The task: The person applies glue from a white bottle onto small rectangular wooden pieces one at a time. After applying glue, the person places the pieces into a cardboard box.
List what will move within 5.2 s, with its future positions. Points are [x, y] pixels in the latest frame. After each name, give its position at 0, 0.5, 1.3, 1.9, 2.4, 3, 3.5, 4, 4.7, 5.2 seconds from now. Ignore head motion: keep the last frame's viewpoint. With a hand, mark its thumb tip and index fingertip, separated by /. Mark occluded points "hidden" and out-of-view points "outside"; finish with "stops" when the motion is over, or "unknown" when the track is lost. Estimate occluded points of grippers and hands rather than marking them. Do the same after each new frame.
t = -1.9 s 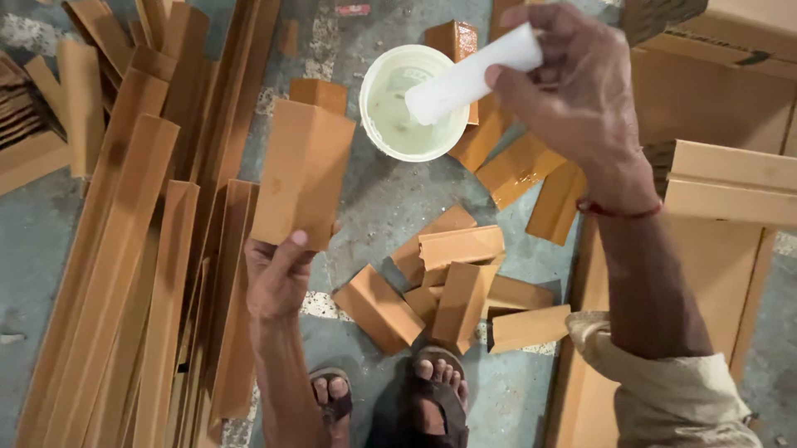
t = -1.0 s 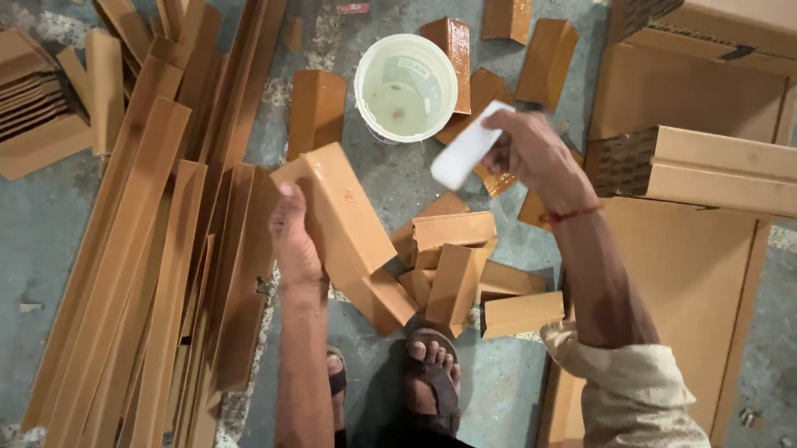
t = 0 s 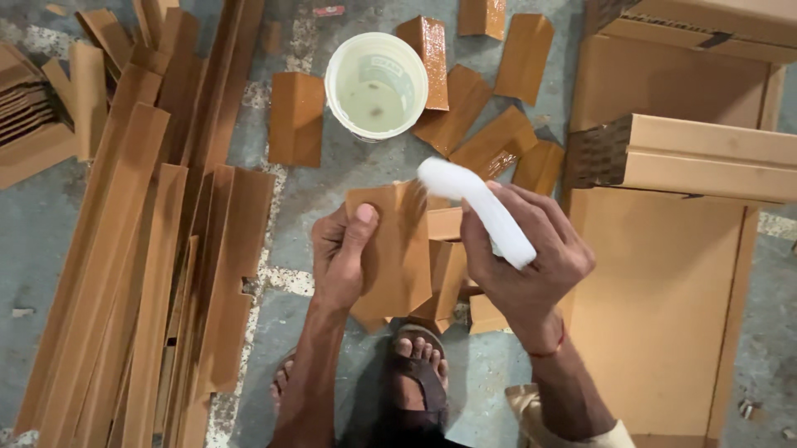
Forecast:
white foam strip: [481, 205] [518, 234] [522, 297] [491, 319] [479, 300] [447, 314] [437, 299] [470, 218] [563, 257] [546, 223]
short brown cardboard angle piece: [390, 250] [414, 255] [411, 250] [400, 243] [387, 240] [389, 234] [391, 230] [383, 241] [398, 188] [443, 199]
left hand: [365, 212]/[389, 209] [399, 230]/[419, 210] [379, 207]/[402, 219] [366, 202]/[389, 213] [349, 200]/[375, 213] [356, 193]/[375, 210] [364, 199]/[384, 212] [344, 202]/[360, 230] [362, 199]/[357, 183] [434, 257]/[431, 234]
right hand: [475, 203]/[495, 184] [502, 232]/[521, 226] [506, 295]/[517, 276] [479, 317]/[482, 303] [476, 298]/[475, 291] [447, 332]/[447, 284] [431, 308]/[420, 275] [512, 205]/[466, 216] [540, 261]/[562, 246] [527, 221]/[540, 201]

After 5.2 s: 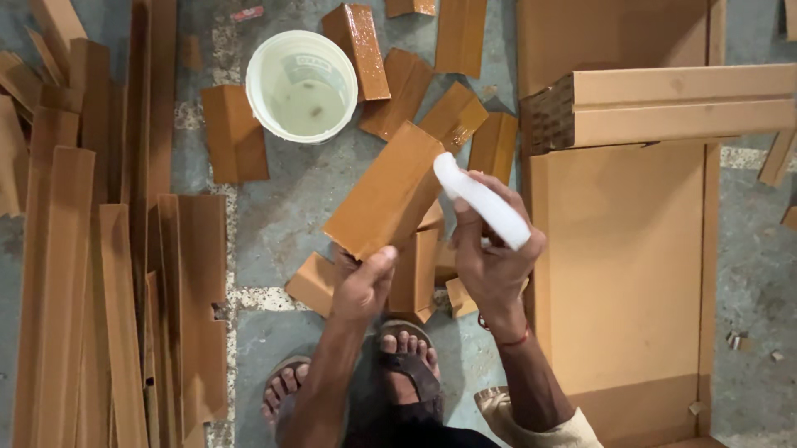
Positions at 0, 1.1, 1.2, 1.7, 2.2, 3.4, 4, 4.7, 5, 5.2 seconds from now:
white foam strip: [482, 200] [453, 221] [452, 209] [282, 74] [282, 104] [370, 120] [354, 132] [401, 124] [358, 226] [430, 154]
short brown cardboard angle piece: [386, 190] [387, 193] [381, 189] [135, 170] [168, 175] [237, 151] [295, 152] [324, 156] [325, 149] [335, 156]
left hand: [387, 251]/[380, 228] [344, 243]/[364, 209] [329, 237]/[352, 203] [107, 256]/[102, 205] [135, 252]/[137, 206] [207, 223]/[203, 210] [283, 235]/[287, 212] [288, 235]/[292, 216] [290, 229]/[299, 224] [304, 230]/[315, 213]
right hand: [463, 201]/[472, 179] [444, 224]/[441, 207] [433, 215]/[437, 194] [285, 89]/[277, 61] [301, 111]/[286, 94] [375, 106]/[385, 127] [348, 127]/[347, 90] [379, 139]/[386, 115] [363, 236]/[343, 220] [403, 168]/[406, 142]

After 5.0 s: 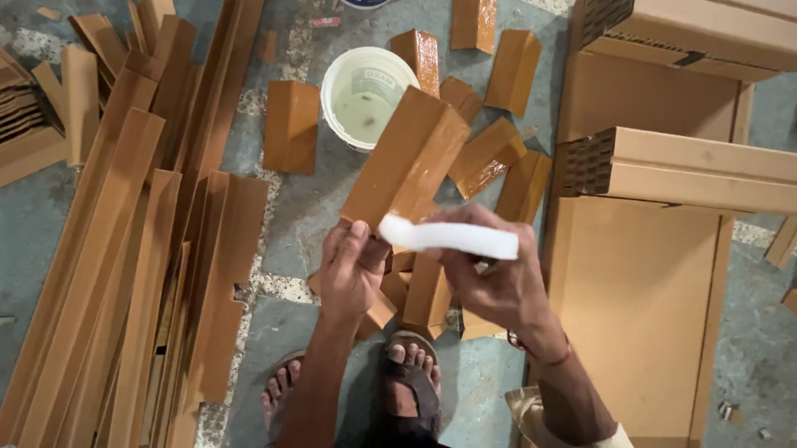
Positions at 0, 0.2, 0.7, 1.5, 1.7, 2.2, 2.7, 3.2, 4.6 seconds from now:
white foam strip: [450, 236] [539, 182] [480, 242] [569, 161] [506, 232] [578, 164] [565, 213] [494, 263] [585, 228]
short brown cardboard angle piece: [407, 159] [414, 167] [418, 167] [443, 180] [441, 179] [450, 184] [449, 179] [452, 170] [443, 160]
left hand: [357, 229]/[368, 225] [370, 232]/[383, 218] [373, 219]/[379, 225] [390, 233]/[404, 228] [387, 229]/[401, 222] [400, 243]/[412, 245] [399, 242]/[407, 247] [406, 232]/[416, 237] [390, 225]/[397, 233]
right hand: [450, 247]/[439, 229] [507, 190]/[518, 168] [467, 245]/[466, 226] [550, 171]/[560, 156] [502, 234]/[495, 226] [554, 165]/[570, 148] [546, 225]/[552, 200] [489, 262]/[482, 247] [554, 230]/[565, 205]

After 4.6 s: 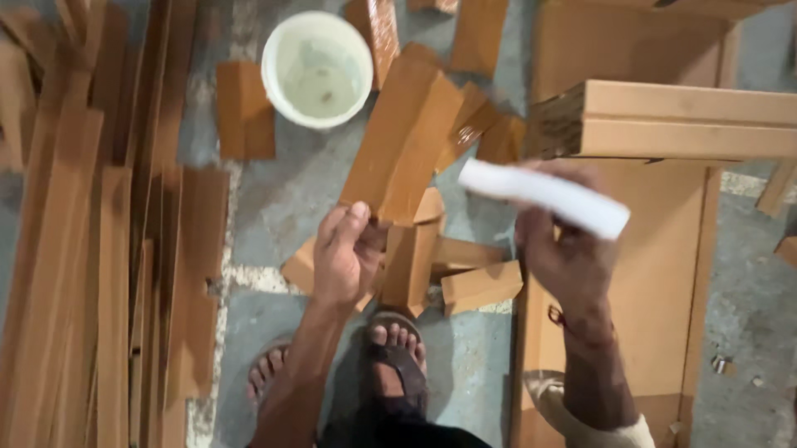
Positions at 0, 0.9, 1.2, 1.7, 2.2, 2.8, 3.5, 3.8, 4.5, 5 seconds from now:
white foam strip: [544, 194] [543, 177] [572, 140] [568, 145] [564, 160] [446, 236] [502, 220] [507, 215] [283, 84] [296, 99]
short brown cardboard angle piece: [401, 139] [451, 171] [473, 194] [467, 194] [455, 185] [403, 175] [300, 169] stops
short brown cardboard angle piece: [408, 268] [408, 268] [408, 268] [408, 268] [408, 268] [408, 268] [408, 268] [408, 268] [262, 244] [269, 210]
left hand: [355, 213]/[363, 221] [402, 243]/[415, 230] [429, 254]/[425, 215] [428, 250]/[422, 209] [409, 243]/[418, 252] [350, 219]/[365, 220] [354, 196]/[336, 184] [409, 262]/[399, 228] [232, 226]/[245, 208] [223, 180]/[267, 152]
right hand: [514, 199]/[522, 172] [532, 181]/[536, 168] [549, 144]/[565, 124] [547, 155]/[558, 137] [544, 168]/[556, 149] [449, 237]/[446, 217] [488, 225]/[492, 210] [489, 220]/[496, 205] [303, 90]/[271, 70] [314, 102]/[306, 87]

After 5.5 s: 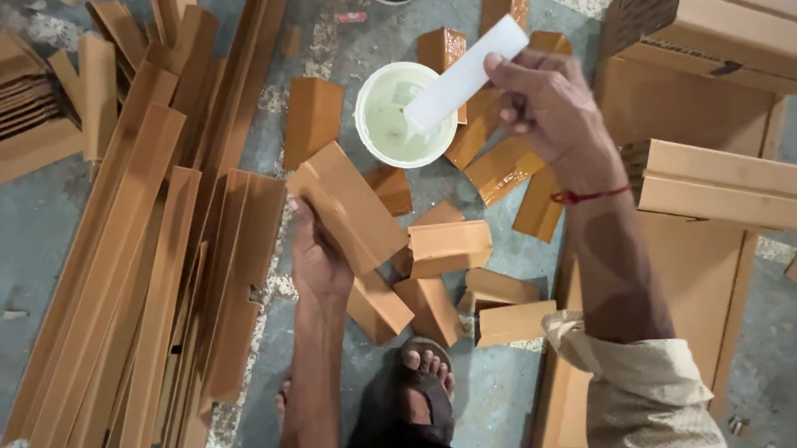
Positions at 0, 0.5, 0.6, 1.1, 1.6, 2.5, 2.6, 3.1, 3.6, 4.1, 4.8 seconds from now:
white foam strip: [466, 75] [450, 145] [465, 159] [473, 251] [591, 242] [517, 308] [510, 326] [580, 212] [529, 315] [605, 250] [635, 259]
short brown cardboard angle piece: [347, 208] [360, 221] [365, 230] [411, 260] [435, 270] [429, 279] [428, 276] [438, 276] [428, 258] [455, 222] [466, 224]
left hand: [293, 203]/[326, 182] [312, 199]/[347, 187] [322, 205]/[351, 192] [381, 230]/[404, 233] [401, 237]/[409, 267] [397, 245]/[414, 255] [394, 241]/[409, 253] [405, 237]/[418, 249] [383, 225]/[388, 215] [444, 262]/[440, 226] [455, 291]/[449, 260]
right hand: [492, 60]/[489, 77] [475, 119]/[474, 143] [488, 128]/[482, 151] [474, 262]/[475, 225] [559, 245]/[578, 217] [509, 308]/[502, 294] [506, 327]/[495, 316] [558, 227]/[555, 208] [532, 323]/[516, 312] [584, 254]/[606, 242] [611, 261]/[635, 255]

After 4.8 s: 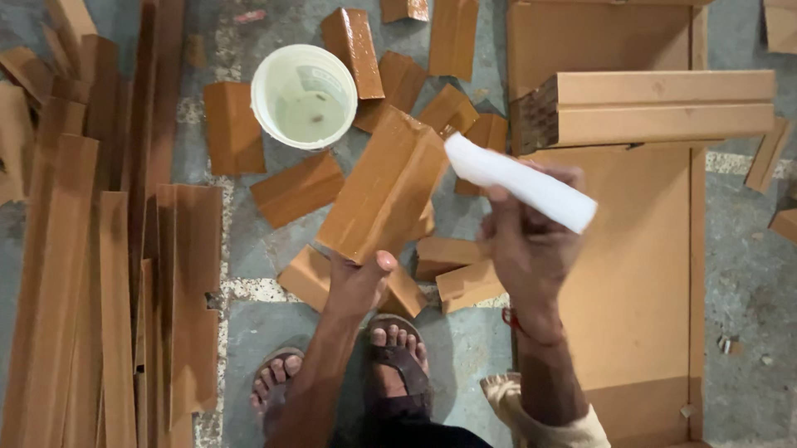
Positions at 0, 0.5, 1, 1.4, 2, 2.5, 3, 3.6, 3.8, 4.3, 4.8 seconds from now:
white foam strip: [521, 182] [463, 229] [477, 239] [582, 184] [561, 166] [536, 175] [470, 245] [525, 151] [498, 225] [508, 173] [564, 190]
short brown cardboard angle piece: [382, 187] [386, 190] [397, 183] [407, 188] [447, 205] [439, 213] [438, 194] [439, 216] [440, 203] [430, 199] [417, 187]
left hand: [392, 256]/[384, 228] [401, 266]/[390, 224] [380, 256]/[390, 224] [388, 255]/[402, 232] [429, 280]/[426, 215] [424, 279]/[437, 234] [424, 268]/[431, 247] [419, 269]/[427, 204] [418, 265]/[432, 225] [414, 264]/[420, 237] [409, 249]/[415, 254]
right hand: [499, 187]/[521, 177] [452, 233]/[462, 224] [450, 234]/[466, 212] [549, 175]/[551, 173] [535, 162]/[530, 161] [509, 175]/[519, 160] [455, 257]/[453, 234] [494, 172]/[495, 160] [492, 246]/[477, 222] [481, 183]/[486, 168] [530, 192]/[533, 179]

